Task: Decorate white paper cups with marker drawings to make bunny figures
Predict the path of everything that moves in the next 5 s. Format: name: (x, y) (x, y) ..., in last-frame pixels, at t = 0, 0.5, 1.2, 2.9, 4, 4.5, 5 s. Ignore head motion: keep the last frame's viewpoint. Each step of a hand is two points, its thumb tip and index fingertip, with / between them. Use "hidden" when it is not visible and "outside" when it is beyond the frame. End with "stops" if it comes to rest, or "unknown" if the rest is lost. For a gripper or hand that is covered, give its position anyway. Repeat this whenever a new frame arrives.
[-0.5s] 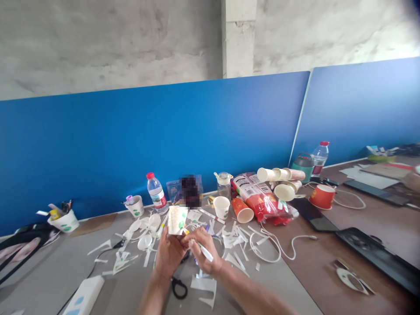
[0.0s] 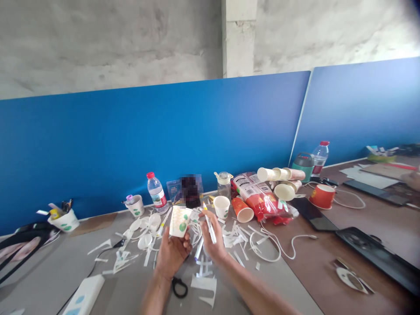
white paper cup with green print: (180, 221) (191, 227) (178, 220) (189, 228) hidden hidden (174, 222)
white marker with yellow tip: (210, 226) (210, 225) (201, 247) (210, 225) (197, 252) (201, 247) (199, 247)
left hand: (172, 226)/(186, 226) (186, 229)/(194, 233) (174, 223)/(182, 224) (181, 226)/(193, 232) unknown
right hand: (204, 221)/(199, 214) (202, 219)/(198, 215) (189, 240)/(180, 245) (202, 220)/(198, 216) (187, 246)/(177, 245) (189, 242)/(182, 245) (188, 241)/(182, 245)

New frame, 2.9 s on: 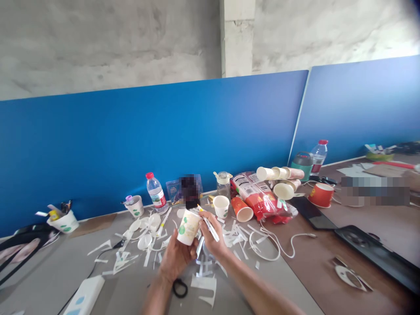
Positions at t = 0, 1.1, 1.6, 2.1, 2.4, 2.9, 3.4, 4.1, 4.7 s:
white paper cup with green print: (188, 227) hidden hidden (174, 222) (180, 224) (192, 227) (175, 220) stops
white marker with yellow tip: (209, 225) (197, 252) (200, 247) (199, 247) (208, 227) (210, 226) (199, 251) (201, 245) (199, 249)
right hand: (201, 220)/(197, 216) (186, 246)/(176, 245) (189, 242)/(181, 245) (188, 241)/(182, 245) (202, 222)/(198, 215) (202, 220)/(198, 214) (188, 245)/(180, 247) (191, 239)/(183, 242) (189, 244)/(180, 249)

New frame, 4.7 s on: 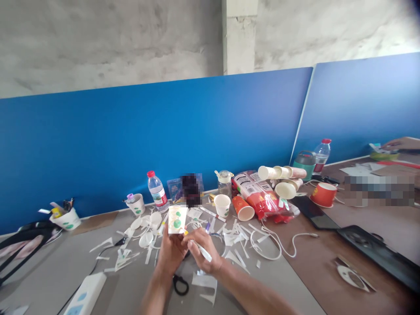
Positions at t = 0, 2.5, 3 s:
white paper cup with green print: (177, 220) (176, 218) (186, 223)
white marker with yellow tip: (200, 248) (201, 244) (209, 225)
left hand: (171, 221)/(181, 223) (171, 223)/(182, 223) (178, 224)/(191, 227)
right hand: (190, 242)/(181, 248) (191, 237)/(182, 239) (202, 220)/(199, 210)

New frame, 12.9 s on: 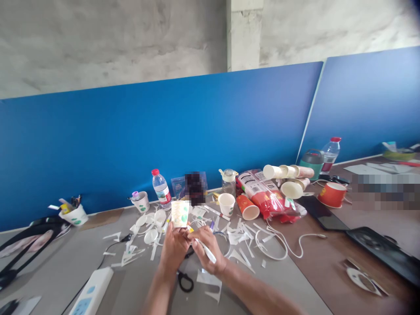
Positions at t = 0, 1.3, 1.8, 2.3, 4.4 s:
white paper cup with green print: hidden (180, 216) (185, 217) (196, 223) (182, 216)
white marker with yellow tip: (205, 248) (204, 247) (213, 224) (216, 221) (209, 236)
right hand: (194, 242)/(184, 239) (194, 241)/(183, 241) (206, 221)/(200, 215) (208, 215)/(204, 212) (200, 228)/(194, 227)

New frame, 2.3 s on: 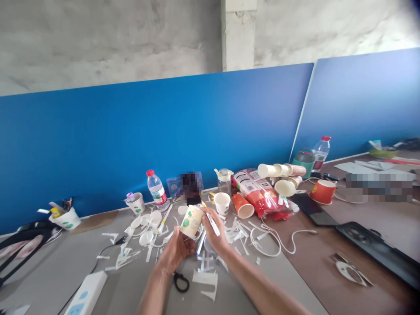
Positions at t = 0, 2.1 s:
white paper cup with green print: (192, 222) (178, 216)
white marker with yellow tip: (211, 220) (205, 236)
left hand: (182, 223)/(193, 226) (174, 220)/(182, 219)
right hand: (204, 214)/(200, 211) (196, 228)/(190, 227)

